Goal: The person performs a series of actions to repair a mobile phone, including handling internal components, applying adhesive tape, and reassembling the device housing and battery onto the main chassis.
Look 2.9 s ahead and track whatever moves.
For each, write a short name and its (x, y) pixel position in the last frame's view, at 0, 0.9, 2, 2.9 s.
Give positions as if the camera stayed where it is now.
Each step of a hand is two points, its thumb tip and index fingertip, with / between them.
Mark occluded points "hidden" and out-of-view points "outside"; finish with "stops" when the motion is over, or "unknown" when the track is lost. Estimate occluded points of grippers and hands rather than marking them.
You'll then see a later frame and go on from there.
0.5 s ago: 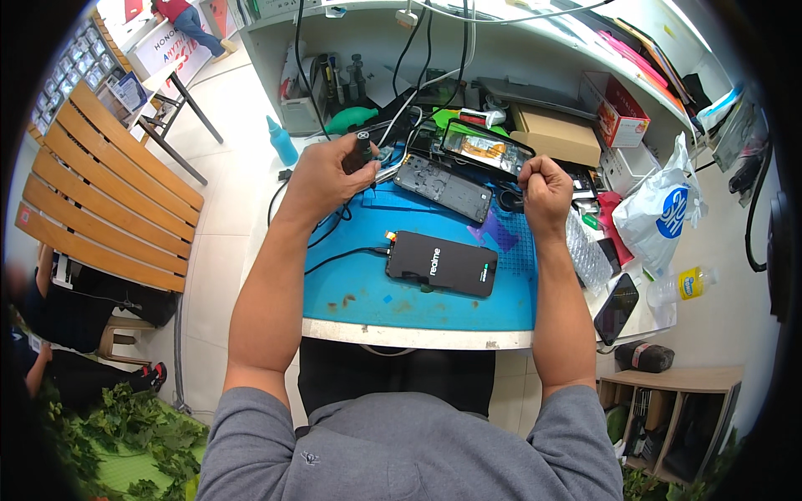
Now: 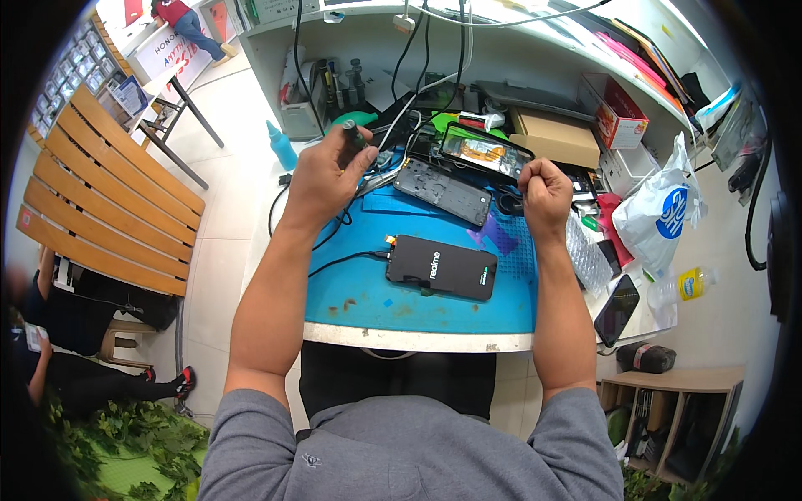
black screwdriver with green band: (350, 145) (366, 150) (366, 142) (401, 175)
left hand: (376, 152)/(366, 141) (377, 164)/(371, 152) (378, 141)/(377, 135) (408, 165)/(410, 164)
right hand: (531, 180)/(520, 182) (528, 181)/(517, 184) (504, 184)/(498, 179) (447, 200)/(453, 196)

